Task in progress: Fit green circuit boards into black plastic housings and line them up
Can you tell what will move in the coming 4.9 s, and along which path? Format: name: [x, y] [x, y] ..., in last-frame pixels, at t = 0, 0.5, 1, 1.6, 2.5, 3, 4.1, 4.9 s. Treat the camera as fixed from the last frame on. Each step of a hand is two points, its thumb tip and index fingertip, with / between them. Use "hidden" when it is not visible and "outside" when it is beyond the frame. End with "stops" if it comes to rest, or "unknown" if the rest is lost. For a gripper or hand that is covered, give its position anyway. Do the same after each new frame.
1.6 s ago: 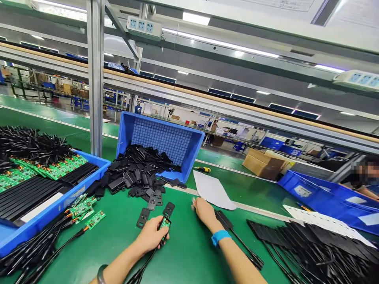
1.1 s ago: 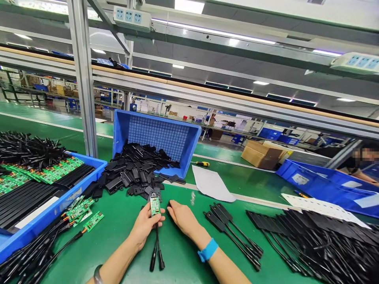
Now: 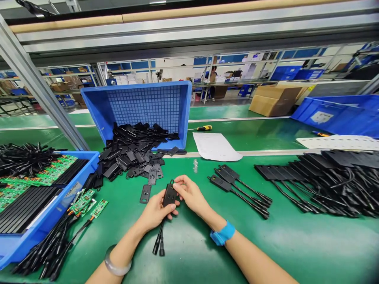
green circuit board with cables: [169, 197] [171, 188] hidden hidden hidden hidden hidden hidden
black housing base: [169, 194] [170, 186] hidden hidden hidden hidden hidden hidden
black housing cover: [170, 197] [172, 186] [214, 181] [214, 176] [233, 174] stops
bunch of black housings with cables: [224, 177] [224, 177] [224, 177] [226, 177] [252, 176] hidden [250, 177] [250, 177]
green circuit board with cables: [99, 209] [99, 209] [99, 209] [99, 209] [99, 209] [97, 215] [157, 196] [155, 193]
left hand: [180, 206]/[177, 194] [180, 216]/[173, 183] [177, 213]/[177, 193] [177, 214]/[178, 198] [174, 210]/[178, 199] [74, 235]/[84, 224] [130, 189]/[121, 170] [96, 225]/[109, 206]
right hand: [172, 185]/[173, 186] [174, 193]/[173, 177] [218, 185]/[215, 174] [205, 179]/[224, 164] [224, 171]/[248, 168] [149, 221]/[144, 217] [151, 207]/[153, 207] [161, 199]/[156, 189]

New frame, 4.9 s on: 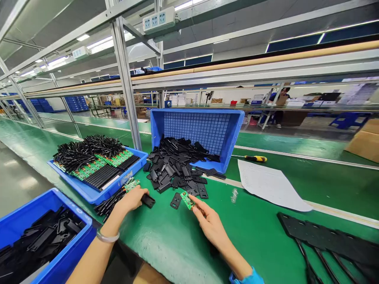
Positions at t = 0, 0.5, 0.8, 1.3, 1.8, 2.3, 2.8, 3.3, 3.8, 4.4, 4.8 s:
green circuit board with cables: [187, 200] [193, 194] [192, 194] [190, 195] [186, 196] [185, 197] [185, 198] [188, 204] [189, 206] [176, 191] [164, 189]
black housing base: [147, 200] [186, 191] [189, 193] [187, 193] [184, 194] [184, 195] [184, 197] [187, 204] [188, 206] [176, 188] [165, 186]
left hand: [138, 204]/[148, 195] [193, 200]/[191, 190] [190, 196]/[192, 186] [190, 196]/[192, 186] [190, 191]/[188, 190] [189, 192]/[187, 191] [189, 193]/[187, 191] [192, 210]/[194, 211] [191, 213]/[193, 215] [181, 189]/[185, 189] [166, 184]/[169, 183]
right hand: [193, 206]/[189, 197] [200, 202]/[196, 195] [200, 201]/[196, 196] [197, 203]/[193, 198] [191, 205]/[195, 211] [191, 206]/[191, 215] [189, 205]/[194, 217] [195, 204]/[191, 203] [195, 205]/[193, 208] [237, 194]/[233, 200] [175, 205]/[175, 196]

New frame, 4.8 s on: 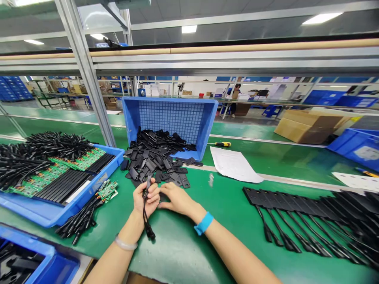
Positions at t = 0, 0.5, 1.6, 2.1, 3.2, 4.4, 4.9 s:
green circuit board with cables: [147, 189] [166, 187] [179, 196] [180, 200] hidden hidden hidden
black housing base: [147, 186] [166, 184] [178, 195] [178, 197] [224, 196] stops
black housing cover: [164, 197] [185, 190] [179, 197] [179, 200] [224, 195] stops
left hand: [149, 183]/[152, 181] [175, 194]/[173, 186] [189, 210]/[186, 196] [190, 209]/[186, 193] [81, 207]/[85, 201] unknown
right hand: [160, 202]/[159, 194] [192, 184]/[185, 181] [186, 188]/[185, 186] [184, 187]/[180, 195] [189, 200]/[186, 192] unknown

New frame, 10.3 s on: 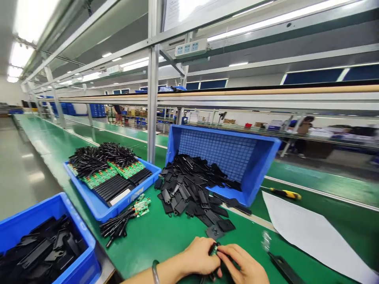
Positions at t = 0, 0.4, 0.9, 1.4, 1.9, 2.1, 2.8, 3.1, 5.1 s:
green circuit board with cables: [214, 248] [214, 248] [212, 240] [215, 238] [212, 232] [211, 231] [221, 242] [222, 245] hidden
black housing base: [213, 249] [213, 248] [213, 236] [215, 234] [212, 228] [211, 227] [221, 240] [223, 243] hidden
black housing cover: hidden hidden hidden [231, 221] [236, 231] [225, 249] [225, 247] [225, 247] hidden
left hand: [217, 264]/[223, 264] [216, 258]/[222, 260] [222, 245]/[217, 241] [227, 258]/[221, 242] [224, 242]/[218, 233] [224, 240]/[221, 235] [239, 279]/[233, 250] [240, 275]/[234, 253] [124, 209]/[127, 210]
right hand: [219, 253]/[215, 251] [219, 249]/[217, 252] [263, 235]/[258, 237] [230, 225]/[230, 217] [231, 231]/[226, 226] [231, 247]/[221, 240] [237, 238]/[235, 238] [234, 238]/[233, 238] unknown

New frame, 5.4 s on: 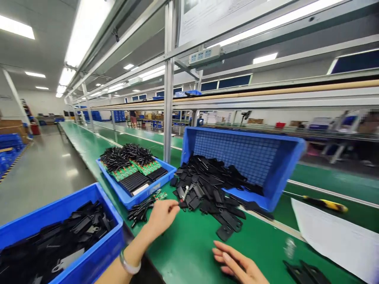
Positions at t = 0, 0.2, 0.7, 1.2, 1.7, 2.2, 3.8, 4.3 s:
green circuit board with cables: [185, 193] [235, 237] [239, 227] [233, 226] [230, 226] [224, 230] [229, 243] [228, 241]
black housing base: hidden hidden [212, 204] [229, 227] [227, 222] [222, 227] [227, 242] [226, 241]
left hand: [178, 209]/[181, 209] [197, 221]/[200, 219] [208, 210]/[211, 198] [231, 226]/[231, 215] [234, 229]/[234, 218] [230, 222]/[224, 219] [232, 258]/[228, 257] [229, 251]/[233, 256]

